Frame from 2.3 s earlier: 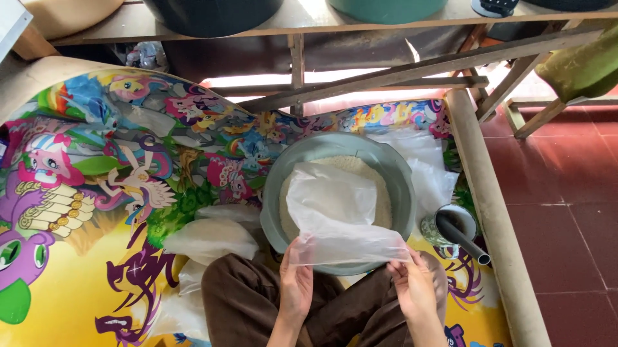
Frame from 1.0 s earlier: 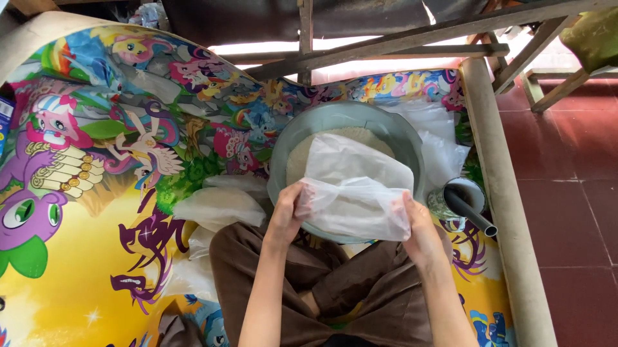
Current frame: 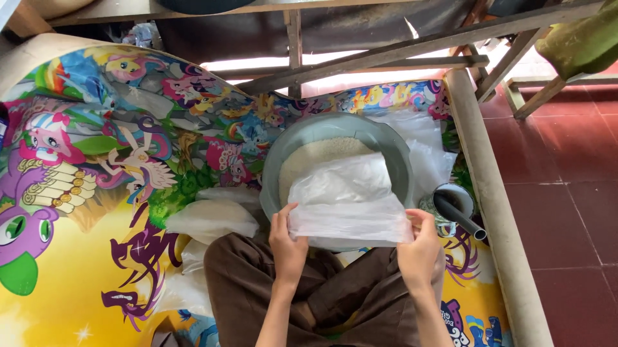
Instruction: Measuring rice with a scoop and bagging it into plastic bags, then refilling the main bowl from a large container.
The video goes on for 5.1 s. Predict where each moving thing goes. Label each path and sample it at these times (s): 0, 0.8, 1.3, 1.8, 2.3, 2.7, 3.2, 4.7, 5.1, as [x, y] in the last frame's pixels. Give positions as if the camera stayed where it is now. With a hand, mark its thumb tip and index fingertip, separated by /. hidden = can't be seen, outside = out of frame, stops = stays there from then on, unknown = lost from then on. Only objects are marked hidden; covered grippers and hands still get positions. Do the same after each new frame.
translucent plastic bag: [348, 202] [346, 179] [355, 181] [351, 176] [348, 241] [353, 225] [349, 187] [354, 156] [353, 173]
left hand: [301, 233]/[297, 204] [291, 219]/[284, 216] [306, 225]/[306, 214] [305, 217]/[310, 211] [280, 239]/[285, 250] [298, 234]/[308, 231] [288, 219]/[280, 200] [295, 211]/[287, 196] [299, 216]/[301, 225]
right hand: [404, 228]/[408, 214] [406, 223]/[413, 229] [412, 217]/[408, 210] [397, 222]/[392, 211] [415, 233]/[401, 234] [396, 250]/[404, 220] [409, 221]/[425, 221] [413, 211]/[422, 193] [400, 213]/[394, 215]

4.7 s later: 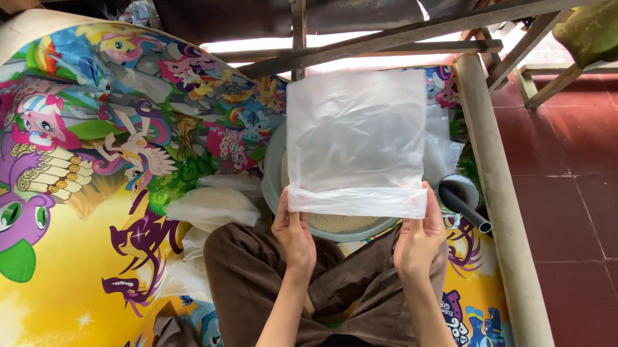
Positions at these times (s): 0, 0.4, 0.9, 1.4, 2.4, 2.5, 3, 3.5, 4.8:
translucent plastic bag: [356, 147] [355, 164] [349, 185] [335, 184] [349, 179] [352, 174] [340, 168] [340, 230] [334, 197]
left hand: [295, 202]/[287, 186] [299, 208]/[301, 216] [295, 229]/[292, 212] [284, 209]/[278, 197] [310, 227]/[296, 224] [313, 231]/[301, 222] [296, 209]/[279, 191] [283, 223]/[280, 234] [303, 225]/[285, 210]
right hand: [416, 203]/[426, 185] [402, 206]/[397, 207] [396, 240]/[403, 212] [395, 217]/[402, 197] [419, 214]/[421, 211] [418, 213]/[421, 209] [392, 220]/[397, 208] [402, 235]/[392, 223] [387, 224]/[395, 210]

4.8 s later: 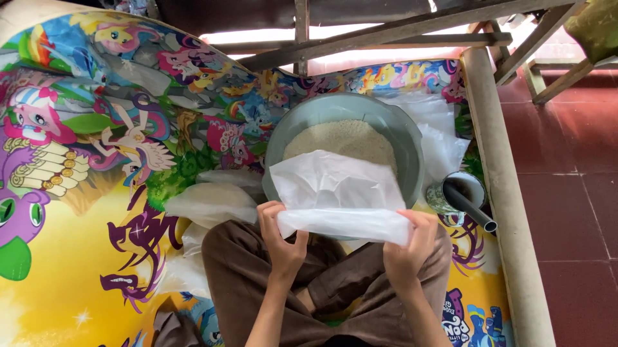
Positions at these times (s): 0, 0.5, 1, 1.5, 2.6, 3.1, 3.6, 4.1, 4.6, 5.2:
translucent plastic bag: [338, 198] [355, 195] [330, 190] [322, 188] [327, 197] [318, 191] [244, 207] [225, 221] [230, 229] [235, 229]
round rice scoop cup: [323, 174] [323, 174] [323, 174] [323, 174] [323, 174] [323, 174] [323, 174] [314, 176] [313, 171] [322, 202]
left hand: [306, 225]/[288, 210] [284, 217]/[272, 213] [269, 211]/[261, 219] [329, 215]/[316, 193] [272, 217]/[277, 182] [293, 205]/[257, 179] [240, 241]/[238, 222] [221, 256]/[208, 235] [221, 268]/[206, 245] [228, 265]/[214, 247]
right hand: [392, 225]/[400, 212] [407, 219]/[422, 230] [397, 219]/[412, 220] [337, 217]/[347, 209] [382, 217]/[379, 195] [361, 211]/[356, 202] [342, 207]/[339, 199] [309, 201]/[344, 165] [324, 198]/[335, 149] [341, 228]/[331, 177]

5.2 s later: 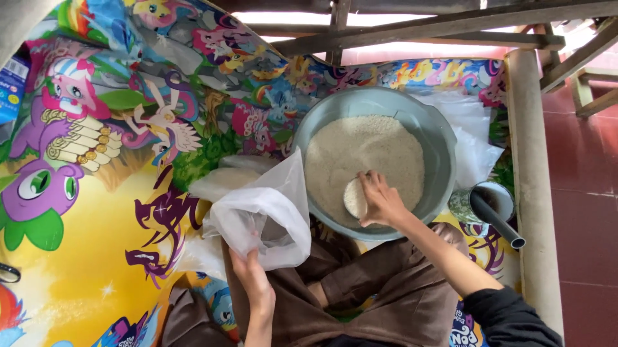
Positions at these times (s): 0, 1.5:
translucent plastic bag: [265, 216] [285, 237]
left hand: [256, 250]/[243, 231] [255, 256]/[259, 247]
right hand: [365, 224]/[360, 172] [378, 196]/[376, 198]

